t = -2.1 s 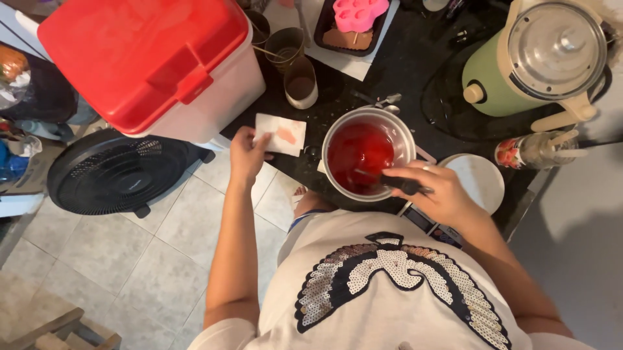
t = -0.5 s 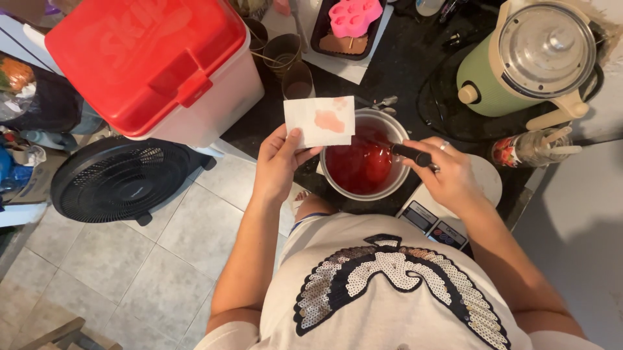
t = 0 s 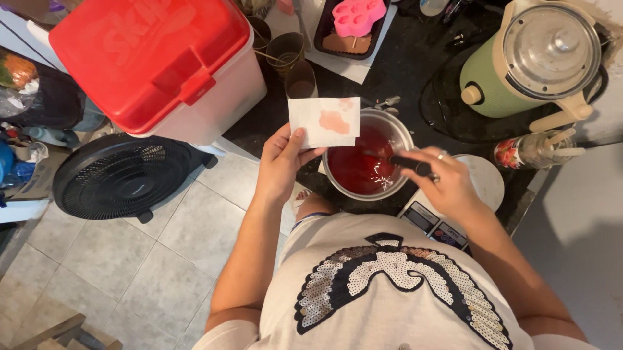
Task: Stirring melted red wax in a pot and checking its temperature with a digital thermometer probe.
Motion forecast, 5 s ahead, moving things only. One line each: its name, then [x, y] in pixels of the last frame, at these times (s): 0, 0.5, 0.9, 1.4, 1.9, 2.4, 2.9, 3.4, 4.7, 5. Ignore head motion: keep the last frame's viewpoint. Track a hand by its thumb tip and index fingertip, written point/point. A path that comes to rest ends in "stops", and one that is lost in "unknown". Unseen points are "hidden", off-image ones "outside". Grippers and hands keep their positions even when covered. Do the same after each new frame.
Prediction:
stained white paper napkin: [324, 122] [331, 124] [335, 126] [333, 124] [314, 114] [351, 128] [352, 127] [340, 115] [336, 109] [328, 99]
black-handled metal stirring probe: [401, 162] [394, 182] [395, 165] [410, 165] [498, 165] [469, 149] [473, 147] [398, 180] [383, 169] [407, 154]
left hand: [301, 128]/[314, 119] [307, 129]/[320, 121] [312, 131]/[322, 120] [309, 129]/[317, 116] [294, 121]/[302, 110] [328, 130]/[340, 118] [328, 130]/[341, 119] [316, 120]/[325, 108] [314, 118]/[318, 105] [309, 109]/[313, 95]
right hand: [404, 173]/[402, 157] [397, 191]/[393, 174] [396, 176]/[396, 159] [421, 173]/[418, 156] [536, 175]/[528, 149] [497, 162]/[502, 128] [503, 164]/[508, 131] [406, 185]/[399, 169] [385, 178]/[381, 161] [412, 166]/[408, 148]

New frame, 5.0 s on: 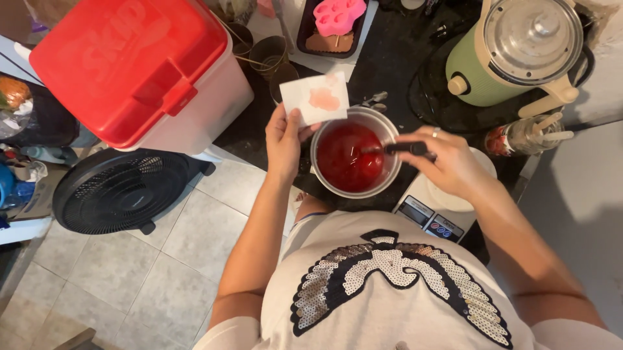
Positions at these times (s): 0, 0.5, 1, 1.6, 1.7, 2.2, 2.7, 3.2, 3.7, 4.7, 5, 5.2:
black-handled metal stirring probe: [395, 149] [391, 166] [371, 164] [375, 166] [386, 166] [374, 169] [370, 149] [378, 135] [388, 133] [370, 152] [388, 145] [363, 106]
right hand: [401, 160]/[396, 143] [396, 169]/[387, 153] [376, 169]/[369, 153] [378, 171]/[371, 155] [389, 169]/[382, 153] [377, 174]/[370, 157] [374, 157]/[368, 142] [383, 146]/[377, 129] [393, 143]/[387, 127] [377, 162]/[373, 147] [390, 153]/[379, 141] [374, 117]/[352, 114]

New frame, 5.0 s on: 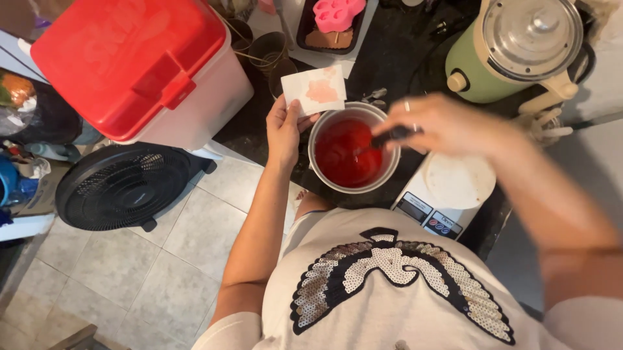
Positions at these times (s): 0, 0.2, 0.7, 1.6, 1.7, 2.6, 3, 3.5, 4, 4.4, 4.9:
black-handled metal stirring probe: [384, 139] [359, 100] [346, 97] [358, 130] [366, 149] [387, 144] [386, 159] [370, 135] [380, 127] [388, 159] [368, 155]
right hand: [386, 148]/[374, 135] [369, 112]/[347, 109] [361, 103]/[346, 106] [364, 141]/[356, 128] [369, 156]/[360, 143] [391, 152]/[382, 138] [391, 166]/[383, 151] [374, 148]/[368, 131] [386, 138]/[380, 121] [392, 166]/[385, 151] [372, 162]/[366, 147]

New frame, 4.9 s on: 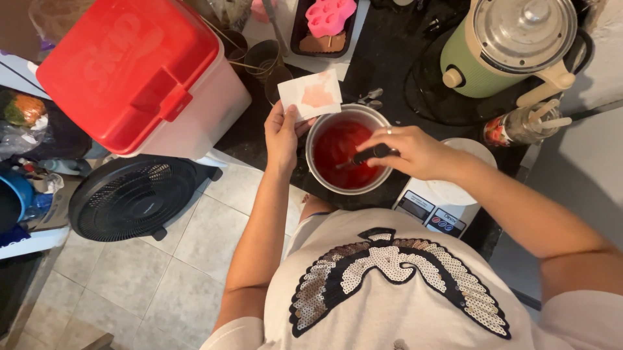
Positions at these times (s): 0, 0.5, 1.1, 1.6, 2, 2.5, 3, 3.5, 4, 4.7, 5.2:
stained white paper napkin: [311, 95] [310, 96] [310, 96] [311, 96] [311, 96] [311, 96] [311, 96] [312, 99] [310, 95] [329, 106] [327, 104]
black-handled metal stirring probe: [364, 157] [375, 142] [370, 130] [371, 128] [381, 160] [382, 147] [384, 135] [387, 154] [375, 155] [451, 95] [445, 116]
left hand: [292, 107]/[294, 94] [291, 106]/[294, 94] [292, 106]/[295, 94] [292, 107]/[296, 95] [292, 107]/[295, 95] [293, 107]/[295, 95] [292, 108]/[294, 94] [292, 108]/[295, 94] [291, 106]/[294, 93] [307, 112]/[316, 100] [304, 111]/[313, 97]
right hand: [369, 163]/[362, 148] [382, 151]/[375, 135] [375, 141]/[369, 126] [376, 137]/[371, 122] [387, 167]/[379, 153] [388, 156]/[380, 141] [391, 145]/[385, 129] [395, 162]/[387, 147] [382, 163]/[376, 147] [488, 101]/[481, 69] [472, 123]/[464, 98]

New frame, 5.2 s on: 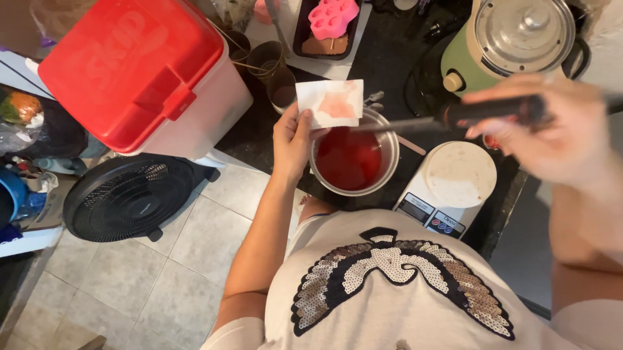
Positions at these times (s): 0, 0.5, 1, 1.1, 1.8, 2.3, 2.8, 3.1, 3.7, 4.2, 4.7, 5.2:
stained white paper napkin: [330, 104] [333, 105] [354, 103] [354, 102] [346, 100] [345, 114] [354, 127] [397, 196] [339, 93] [270, 133] stops
black-handled metal stirring probe: [450, 117] [391, 149] [378, 160] [385, 158] [375, 166] [385, 146] [402, 147] [396, 149] [384, 158] [387, 137] [394, 147] [380, 166]
left hand: [308, 111]/[316, 97] [306, 109]/[313, 95] [318, 101]/[331, 89] [317, 99]/[329, 87] [318, 103]/[329, 94] [320, 112]/[328, 97] [327, 117]/[341, 102] [351, 166]/[380, 147] [302, 100]/[313, 85] [255, 133]/[238, 127] [251, 138]/[240, 127] [292, 160]/[294, 140]
right hand: [476, 124]/[469, 99] [396, 158]/[391, 141] [384, 166]/[378, 151] [391, 166]/[385, 150] [382, 172]/[374, 157] [379, 156]/[381, 139] [398, 156]/[398, 140] [405, 153]/[390, 139] [390, 168]/[387, 152] [393, 148]/[389, 132] [400, 157]/[394, 141] [385, 171]/[374, 156]

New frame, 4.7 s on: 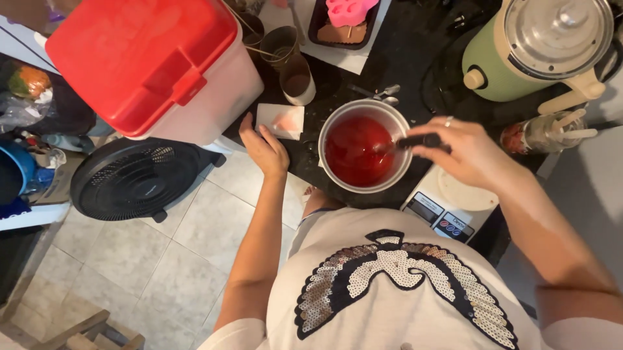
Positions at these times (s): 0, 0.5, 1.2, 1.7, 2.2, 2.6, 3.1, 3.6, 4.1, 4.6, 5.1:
black-handled metal stirring probe: [409, 143] [392, 162] [401, 156] [386, 169] [386, 148] [399, 131] [392, 151] [390, 164] [393, 140] [398, 135] [400, 149]
left hand: [259, 125]/[248, 113] [300, 151]/[303, 130] [308, 152]/[312, 142] stops
right hand: [414, 154]/[409, 136] [397, 168]/[387, 151] [409, 161]/[396, 146] [393, 176]/[383, 159] [395, 158]/[389, 142] [405, 144]/[399, 126] [398, 158]/[391, 142] [399, 173]/[390, 156] [402, 154]/[397, 136] [405, 149]/[400, 130] [408, 161]/[399, 144]

